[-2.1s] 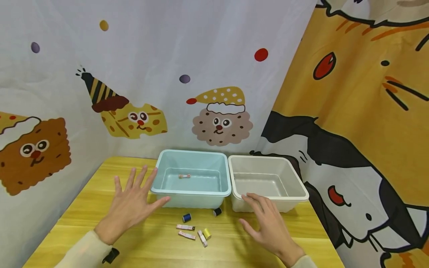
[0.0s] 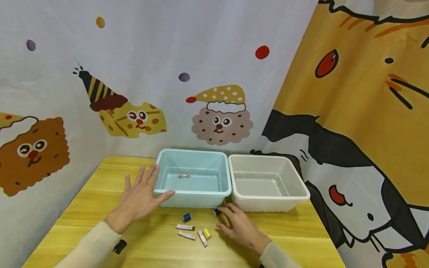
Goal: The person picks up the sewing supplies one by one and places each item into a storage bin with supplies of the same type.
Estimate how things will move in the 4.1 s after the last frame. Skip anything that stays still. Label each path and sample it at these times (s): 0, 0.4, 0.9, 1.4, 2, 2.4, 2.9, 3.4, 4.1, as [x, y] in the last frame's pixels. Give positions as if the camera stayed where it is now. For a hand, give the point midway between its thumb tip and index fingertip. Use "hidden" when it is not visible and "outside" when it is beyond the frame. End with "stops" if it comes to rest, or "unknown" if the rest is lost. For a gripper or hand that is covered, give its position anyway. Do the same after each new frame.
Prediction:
black thread spool: [217, 212] [217, 213] [218, 219] [219, 220] [220, 221] [221, 222] [221, 219] [222, 216] [225, 210]
right hand: [218, 217] [216, 218] [218, 221] [219, 222] [220, 223] [221, 224] [221, 222] [222, 218] [225, 211]

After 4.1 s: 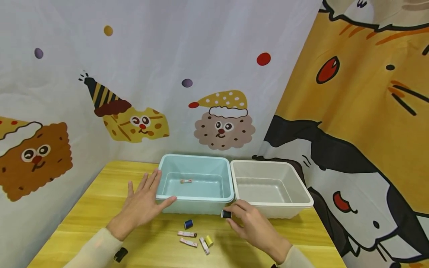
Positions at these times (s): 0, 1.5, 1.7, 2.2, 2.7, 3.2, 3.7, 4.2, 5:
black thread spool: [227, 214] [252, 168] [253, 166] [253, 163] [252, 162] [254, 199] hidden hidden hidden
right hand: [227, 216] [253, 170] [253, 168] [253, 164] [252, 164] [252, 163] [253, 162] [253, 164] [249, 176]

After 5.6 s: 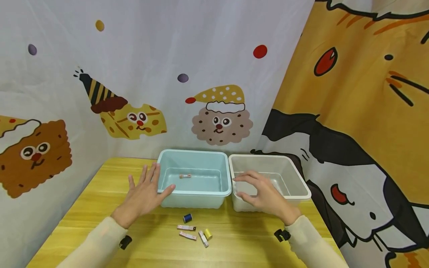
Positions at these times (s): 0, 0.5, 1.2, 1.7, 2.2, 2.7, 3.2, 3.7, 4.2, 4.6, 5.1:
yellow thread spool: [208, 234] [208, 234] [208, 234] [208, 234] [208, 234] [207, 234] [208, 234] [208, 233] [209, 230] [210, 227] [211, 221]
right hand: [236, 188] [227, 207] [215, 228] [210, 233] [208, 233] [207, 233] [206, 235] [207, 235] [208, 231] [209, 229] [211, 222]

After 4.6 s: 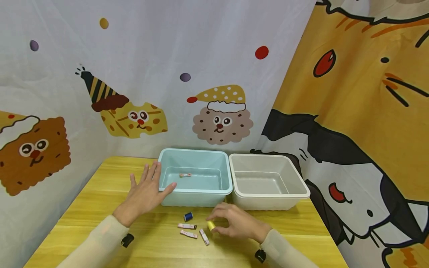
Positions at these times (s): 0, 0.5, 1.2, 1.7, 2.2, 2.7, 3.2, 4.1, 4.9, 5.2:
yellow thread spool: [211, 226] [213, 219] [217, 208] [226, 187] [238, 173] [245, 165] [248, 159] [249, 160] [244, 186] [244, 186]
right hand: [211, 227] [213, 220] [216, 210] [226, 190] [238, 176] [246, 167] [249, 161] stops

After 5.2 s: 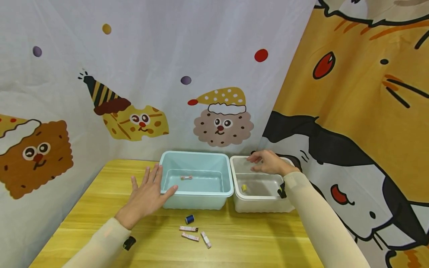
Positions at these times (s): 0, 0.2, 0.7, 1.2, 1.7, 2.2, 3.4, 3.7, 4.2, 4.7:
right hand: [251, 165] [250, 165] [249, 165] [247, 168] [243, 176] [238, 185] [226, 210] [221, 218] [215, 228] [210, 236]

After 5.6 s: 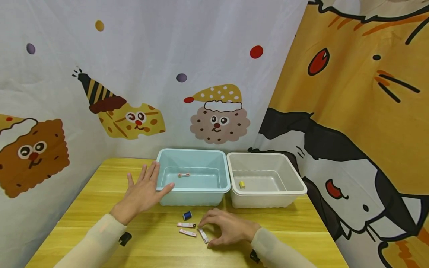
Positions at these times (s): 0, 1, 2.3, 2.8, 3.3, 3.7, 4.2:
small white and pink packet: [203, 235] [204, 237] [208, 231] [208, 228] [207, 222] [207, 215] [209, 204]
right hand: [203, 239] [202, 241] [206, 234] [206, 230] [206, 223] [206, 218] [207, 205]

